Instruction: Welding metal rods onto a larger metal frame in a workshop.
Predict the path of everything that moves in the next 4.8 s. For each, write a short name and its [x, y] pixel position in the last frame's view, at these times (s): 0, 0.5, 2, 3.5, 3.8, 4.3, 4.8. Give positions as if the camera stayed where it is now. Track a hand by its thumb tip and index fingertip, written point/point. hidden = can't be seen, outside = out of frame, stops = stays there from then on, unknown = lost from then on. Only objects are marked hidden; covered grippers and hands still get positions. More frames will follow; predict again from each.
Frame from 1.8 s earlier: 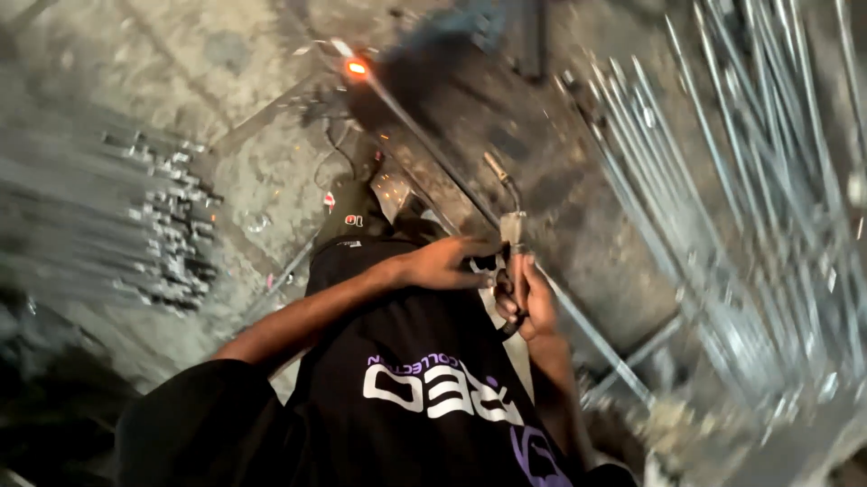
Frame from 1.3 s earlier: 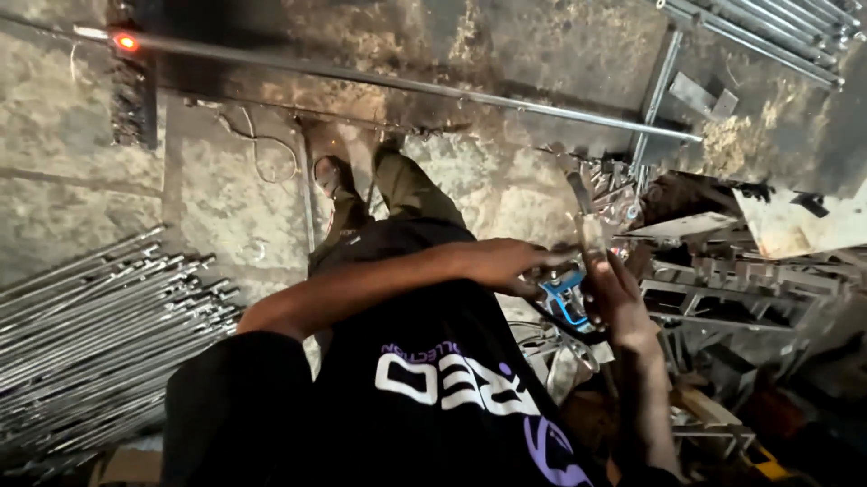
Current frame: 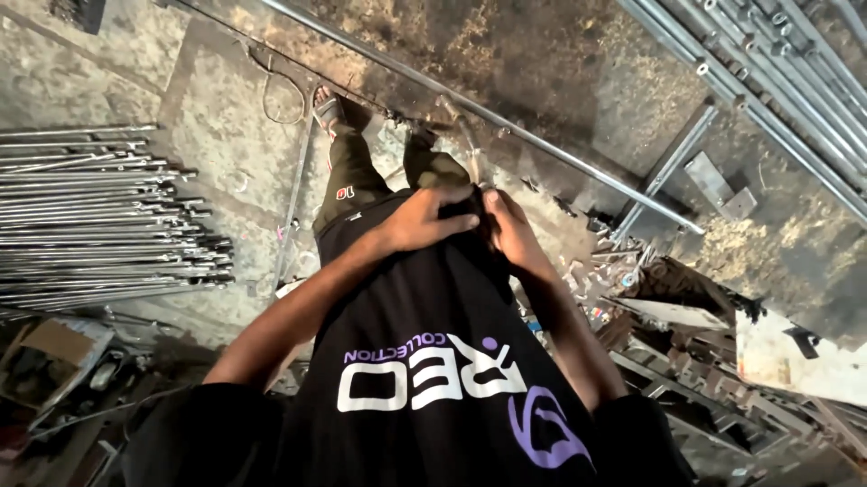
MIG welding torch: [478, 173] [472, 165] [470, 165] stops

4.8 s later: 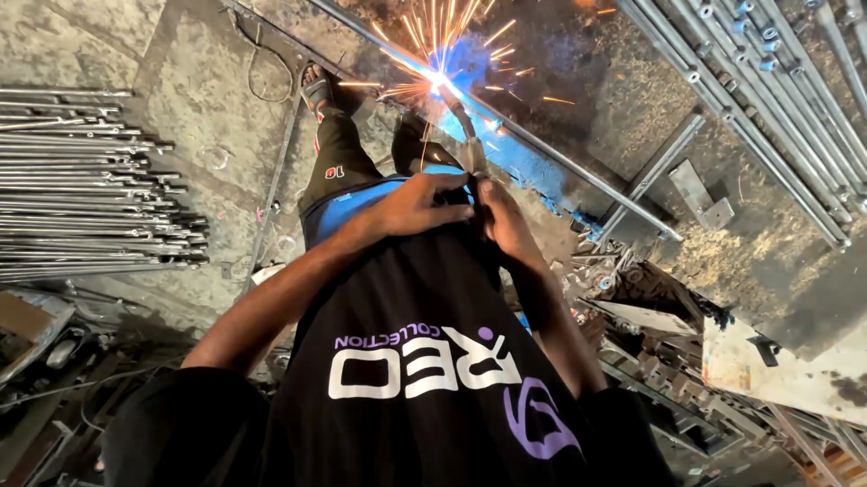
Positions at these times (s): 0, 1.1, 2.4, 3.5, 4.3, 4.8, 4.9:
MIG welding torch: [474, 160] [474, 163] [485, 173] [478, 167] [560, 226] [533, 190] [531, 182]
left hand: [468, 216]/[470, 180] [468, 216]/[474, 192] [476, 226]/[480, 190] [469, 221]/[475, 188] [531, 276]/[546, 243] [521, 244]/[529, 215] [519, 239]/[527, 213]
right hand: [489, 183]/[471, 191] [488, 183]/[465, 183] [498, 194]/[473, 192] [492, 185]/[467, 197] [567, 254]/[542, 268] [542, 217]/[518, 218] [539, 209]/[515, 208]

